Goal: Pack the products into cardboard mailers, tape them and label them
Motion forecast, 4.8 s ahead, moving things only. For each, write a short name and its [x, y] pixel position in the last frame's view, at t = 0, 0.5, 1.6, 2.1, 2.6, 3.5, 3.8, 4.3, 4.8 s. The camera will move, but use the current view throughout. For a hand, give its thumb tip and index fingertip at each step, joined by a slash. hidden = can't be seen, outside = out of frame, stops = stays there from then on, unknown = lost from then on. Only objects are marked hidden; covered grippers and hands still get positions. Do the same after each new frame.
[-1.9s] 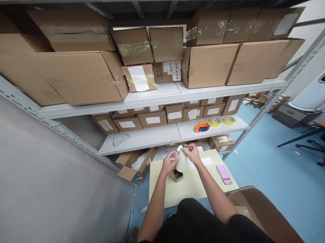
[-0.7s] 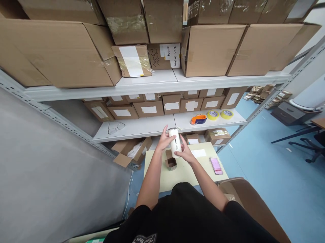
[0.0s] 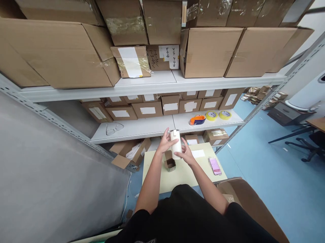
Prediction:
white tumbler: [176, 144] [174, 147] [169, 155] [171, 163] [169, 163] hidden hidden hidden hidden
small green and white product box: [171, 164] [171, 164] [172, 164] [171, 165] [169, 164] [169, 164] [169, 164] [170, 163] [156, 159]
left hand: [177, 139]/[168, 127] [176, 143]/[167, 131] [169, 154]/[166, 145] [172, 166]/[171, 157] unknown
right hand: [175, 153]/[182, 137] [172, 155]/[179, 139] [174, 163]/[175, 163] [175, 162]/[177, 164] [172, 161]/[175, 164] [172, 165]/[173, 161] [172, 166]/[172, 162] [173, 164]/[174, 161] [158, 159]/[158, 156]

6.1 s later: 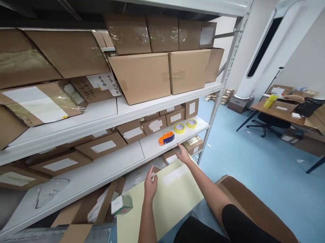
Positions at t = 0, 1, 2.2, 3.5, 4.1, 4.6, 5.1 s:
orange and blue tape dispenser: [166, 138] [171, 150] [198, 189] hidden hidden hidden hidden
left hand: [155, 175]/[153, 165] [146, 197]/[144, 187] [154, 230]/[148, 223] unknown
right hand: [177, 153]/[176, 144] [175, 155]/[174, 152] [186, 191]/[184, 186] unknown

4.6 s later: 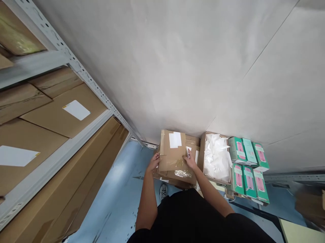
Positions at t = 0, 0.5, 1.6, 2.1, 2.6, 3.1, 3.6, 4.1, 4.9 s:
brown cardboard mailer box: [173, 153] [177, 143] outside outside outside outside outside outside outside
left hand: [163, 159]/[163, 154] [160, 149]/[162, 139] outside outside outside outside outside outside outside
right hand: [184, 156]/[187, 148] [192, 156]/[193, 149] outside outside outside outside outside outside outside

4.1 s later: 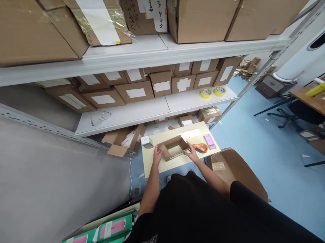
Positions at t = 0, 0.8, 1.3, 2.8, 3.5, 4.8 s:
orange and blue tape dispenser: [201, 148] [201, 148] [201, 148] [201, 148] [198, 145] [184, 150]
brown cardboard mailer box: [174, 148] [172, 150] [172, 149] [183, 151] [182, 152] [177, 154]
left hand: [163, 148]/[161, 144] [162, 150]/[163, 145] [164, 148]/[161, 145] [174, 147]/[167, 142] [171, 149]/[163, 146] [171, 151]/[165, 147]
right hand: [184, 152]/[185, 143] [180, 150]/[181, 147] [180, 148]/[181, 141] [187, 151]/[188, 144] [201, 147]/[200, 144] [183, 153]/[183, 151]

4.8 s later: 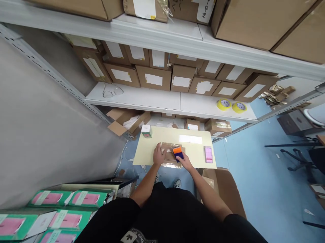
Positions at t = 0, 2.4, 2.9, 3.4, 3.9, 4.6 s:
orange and blue tape dispenser: [178, 153] [177, 155] [178, 154] [177, 153] [174, 153] [172, 152]
left hand: [166, 149]/[161, 143] [174, 147]/[172, 145] [167, 141]/[163, 136] [160, 147]/[159, 146] [159, 153]/[158, 153] [164, 151]/[164, 153]
right hand: [177, 156]/[177, 154] [175, 161]/[175, 156] [178, 156]/[179, 156] [177, 154]/[180, 156] [171, 152]/[179, 154] [169, 151]/[177, 153]

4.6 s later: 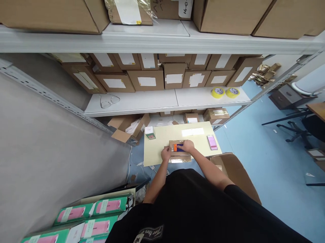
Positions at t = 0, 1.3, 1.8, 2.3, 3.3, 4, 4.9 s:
orange and blue tape dispenser: [178, 147] [195, 149] [203, 144] stops
brown cardboard mailer box: [179, 152] [187, 148] [189, 147] [191, 148] [173, 138] [173, 140] [176, 145]
left hand: [171, 147]/[171, 149] [173, 145]/[172, 144] [174, 145]/[171, 145] [170, 143]/[170, 148] [164, 148]/[162, 140] [162, 139]/[163, 135] [173, 156]/[173, 155]
right hand: [176, 146]/[183, 146] [195, 148]/[198, 149] [199, 145]/[199, 146] [194, 142]/[193, 144] [186, 150]/[187, 140] [187, 142]/[186, 136] [179, 147]/[179, 136]

